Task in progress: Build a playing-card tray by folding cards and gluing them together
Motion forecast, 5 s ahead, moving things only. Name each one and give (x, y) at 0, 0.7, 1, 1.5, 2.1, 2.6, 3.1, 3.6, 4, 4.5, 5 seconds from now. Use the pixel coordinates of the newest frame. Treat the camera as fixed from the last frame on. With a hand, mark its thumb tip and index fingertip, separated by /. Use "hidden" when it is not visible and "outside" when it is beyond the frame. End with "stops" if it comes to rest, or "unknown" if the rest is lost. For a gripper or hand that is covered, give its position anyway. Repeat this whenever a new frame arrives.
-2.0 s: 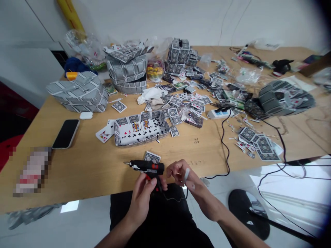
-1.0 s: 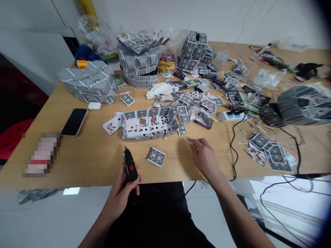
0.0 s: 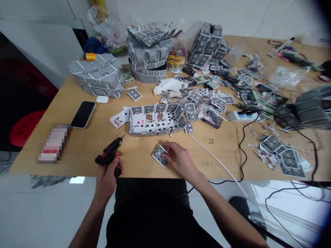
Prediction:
black hot glue gun: (110, 152) (97, 145) stops
folded playing card: (160, 155) (159, 158) (159, 156) (157, 158) (150, 164) (152, 166) (148, 163) stops
left hand: (119, 155)/(122, 156) (99, 144)/(100, 159) (101, 147)/(97, 154) (100, 150)/(94, 151) (145, 171)/(142, 153) (151, 172)/(153, 156) (148, 170)/(149, 154) stops
right hand: (164, 154)/(161, 147) (161, 157)/(162, 158) (161, 155)/(163, 157) (159, 156)/(161, 159) (152, 163)/(154, 163) (162, 159)/(161, 158) (188, 146)/(183, 141) (188, 146)/(184, 140) (188, 146)/(184, 143) (183, 148)/(179, 141) (167, 155)/(163, 150)

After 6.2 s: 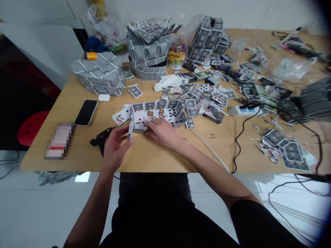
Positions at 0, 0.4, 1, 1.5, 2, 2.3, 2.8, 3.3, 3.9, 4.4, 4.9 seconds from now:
folded playing card: (131, 129) (122, 135) (130, 145) (137, 140) (140, 139) stops
left hand: (134, 138)/(128, 129) (129, 131)/(128, 129) (135, 142)/(128, 138) (137, 140)/(138, 137) (140, 140)/(140, 136) (140, 142)/(140, 137) (141, 143)/(141, 137) (141, 143)/(138, 137) stops
right hand: (148, 132)/(145, 128) (146, 132)/(146, 131) (147, 127)/(147, 128) (147, 126)/(146, 127) (147, 126)/(146, 126) (147, 126)/(146, 126) (147, 126)/(146, 127) (147, 128)/(145, 128) (146, 129)/(145, 129) (147, 128)/(139, 125) (147, 129)/(140, 126)

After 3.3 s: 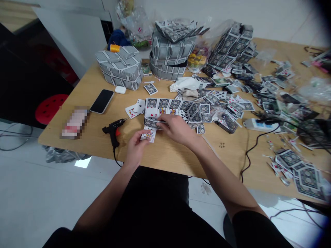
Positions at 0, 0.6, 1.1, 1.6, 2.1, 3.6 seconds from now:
left hand: (150, 138)/(147, 132) (149, 136)/(147, 129) (148, 136)/(147, 129) (150, 137)/(148, 131) (151, 136)/(149, 132) (155, 132)/(155, 134)
right hand: (158, 124)/(157, 124) (158, 125)/(156, 125) (159, 124)/(152, 120) stops

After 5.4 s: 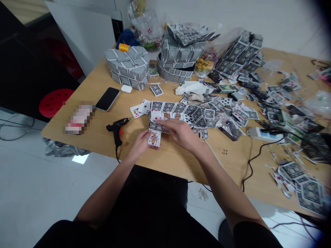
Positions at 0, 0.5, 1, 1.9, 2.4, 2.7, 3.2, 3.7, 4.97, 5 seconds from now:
right hand: (166, 127)/(154, 122) (166, 127)/(155, 123) (165, 128)/(154, 124) (163, 129)/(153, 125) (167, 128)/(155, 124) (166, 128)/(156, 125) (167, 134)/(158, 124) stops

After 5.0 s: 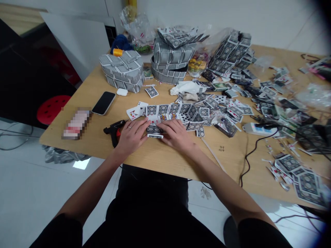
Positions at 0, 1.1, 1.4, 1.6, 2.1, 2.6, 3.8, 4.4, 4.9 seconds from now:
left hand: (147, 133)/(153, 121) (150, 139)/(154, 136) (150, 138)/(154, 137) (152, 138)/(154, 137) (155, 138)/(157, 137) (157, 138)/(160, 137) (156, 138)/(161, 137) (153, 138)/(153, 137) (152, 137)/(155, 137)
right hand: (162, 134)/(154, 124) (161, 139)/(158, 138) (160, 138)/(157, 138) (160, 138)/(157, 138) (161, 138)/(159, 138) (161, 138)/(159, 130) (161, 138)/(159, 134) (161, 138)/(160, 139) (160, 137)/(158, 138)

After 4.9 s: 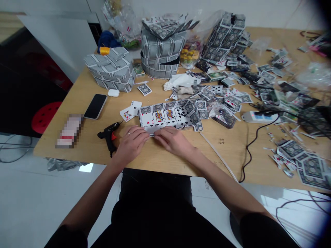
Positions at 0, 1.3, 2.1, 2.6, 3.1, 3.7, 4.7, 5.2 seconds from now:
folded playing card: (152, 135) (149, 135) (147, 135) (149, 134) (150, 133) (146, 126) (143, 127) (140, 126)
left hand: (147, 138)/(151, 137) (145, 138)/(147, 138) (146, 137)/(147, 137) (147, 136)/(147, 136) (146, 135)/(149, 135) (144, 130)/(145, 130) (138, 122)/(140, 120) (146, 130)/(132, 124)
right hand: (156, 137)/(155, 138) (154, 137)/(151, 136) (152, 137)/(150, 137) (152, 137)/(151, 138) (154, 134)/(152, 136) (146, 132)/(152, 133) (151, 131)/(142, 120) (148, 129)/(143, 120)

